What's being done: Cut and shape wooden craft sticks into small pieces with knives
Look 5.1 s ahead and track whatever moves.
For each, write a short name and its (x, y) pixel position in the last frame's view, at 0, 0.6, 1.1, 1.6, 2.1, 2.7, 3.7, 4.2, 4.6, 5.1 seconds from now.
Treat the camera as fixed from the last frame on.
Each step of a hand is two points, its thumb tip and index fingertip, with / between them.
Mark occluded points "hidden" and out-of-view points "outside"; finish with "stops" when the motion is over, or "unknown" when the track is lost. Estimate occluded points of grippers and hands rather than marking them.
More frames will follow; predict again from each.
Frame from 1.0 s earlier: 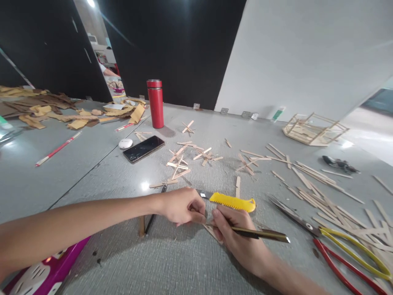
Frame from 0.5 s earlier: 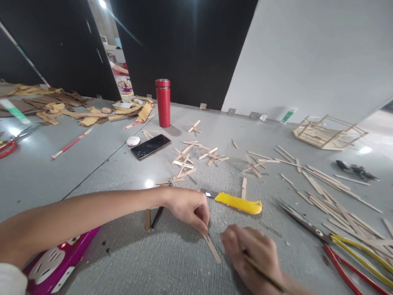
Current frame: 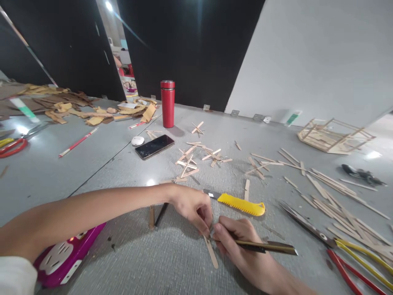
gold and black pen: (257, 245) (254, 245) (256, 247) (254, 244) (247, 233) (252, 240) (247, 242) (283, 228) (282, 214) (280, 192)
yellow utility knife: (238, 204) (238, 204) (238, 204) (238, 204) (238, 204) (238, 204) (238, 204) (238, 204) (247, 202) (261, 198)
wooden craft stick with pen marks: (209, 248) (209, 250) (210, 249) (210, 250) (210, 250) (210, 249) (209, 248) (212, 231) (213, 227) (214, 192)
left hand: (212, 249)/(201, 236) (210, 255)/(203, 241) (211, 255)/(201, 239) (213, 245)/(202, 236) (208, 241)/(207, 236) (208, 243)/(205, 237) (206, 241)/(204, 236) (210, 230)/(203, 229) (208, 221)/(199, 223) (210, 195)/(205, 196)
right hand: (212, 227)/(226, 252) (209, 227)/(226, 250) (210, 226)/(223, 250) (209, 226)/(225, 249) (205, 216)/(219, 242) (212, 216)/(221, 246) (207, 220)/(223, 247) (277, 198)/(260, 199) unknown

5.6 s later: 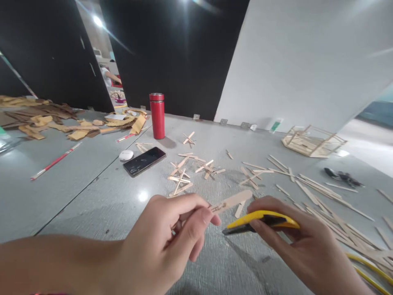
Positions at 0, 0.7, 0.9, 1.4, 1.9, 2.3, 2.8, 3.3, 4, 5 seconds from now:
yellow utility knife: (263, 220) (280, 245) (296, 244) (288, 238) (282, 233) (258, 215) (267, 258) (249, 271) (245, 269) (243, 278)
wooden craft stick with pen marks: (224, 206) (237, 233) (240, 236) (239, 239) (249, 274) (205, 249) (204, 252) (201, 246) stops
left hand: (211, 206)/(213, 235) (211, 228)/(231, 229) (218, 238)/(234, 232) (220, 240)/(237, 240) (214, 246)/(249, 265) (198, 251)/(211, 249) (203, 247)/(196, 247) (199, 237)/(189, 244) stops
right hand: (248, 219)/(247, 219) (278, 247)/(275, 237) (272, 241)/(273, 236) unknown

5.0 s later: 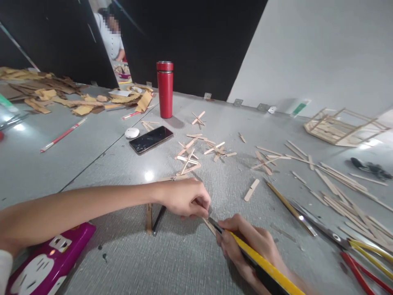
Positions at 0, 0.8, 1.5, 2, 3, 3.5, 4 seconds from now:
yellow utility knife: (255, 260) (260, 257) (256, 261) (256, 263) (260, 264) (253, 269) (271, 269)
right hand: (226, 232)/(224, 236) (225, 229)/(224, 235) (224, 232)/(221, 236) (220, 229)/(219, 236) (222, 232)/(218, 236) (217, 236)/(219, 241) (225, 228)/(224, 235)

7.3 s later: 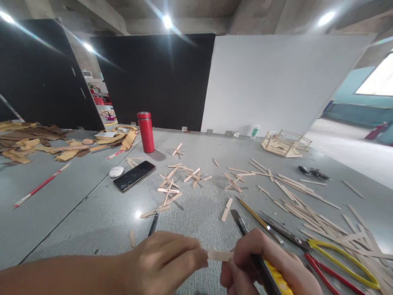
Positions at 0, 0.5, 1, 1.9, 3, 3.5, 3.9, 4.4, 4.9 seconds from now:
yellow utility knife: hidden hidden (244, 256) (238, 259) (239, 260) (231, 271) (235, 265) (234, 265) (238, 264)
wooden craft stick with pen marks: (215, 256) (211, 252) (208, 237) (193, 242) stops
left hand: (191, 270)/(207, 266) (195, 245)/(193, 258) (204, 223)/(200, 234) (192, 234)/(188, 245) (189, 235)/(181, 246) stops

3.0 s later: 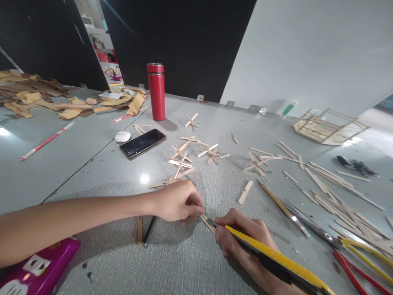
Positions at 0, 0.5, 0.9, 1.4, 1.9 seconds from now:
yellow utility knife: (269, 256) (255, 263) (263, 259) (261, 259) (266, 258)
right hand: (219, 228)/(219, 236) (214, 231)/(217, 245) (219, 229)/(219, 235) stops

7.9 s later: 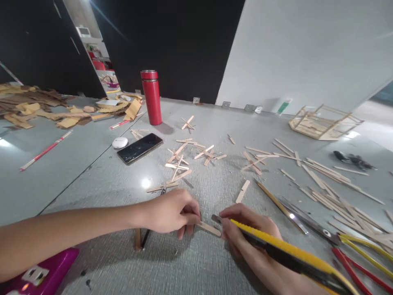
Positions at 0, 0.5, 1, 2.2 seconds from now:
yellow utility knife: (275, 247) (267, 255) (232, 267) (256, 284)
wooden craft stick with pen marks: (206, 227) (205, 225) (199, 200) (220, 207)
notched wooden craft stick: (243, 192) (243, 192) (243, 192) (232, 226)
left hand: (200, 223)/(194, 233) (198, 220)/(197, 231) (201, 205)/(195, 209) (213, 231)/(230, 215)
right hand: (223, 219)/(219, 220) (217, 225)/(215, 232) (225, 237)/(213, 233) (233, 230)/(229, 239)

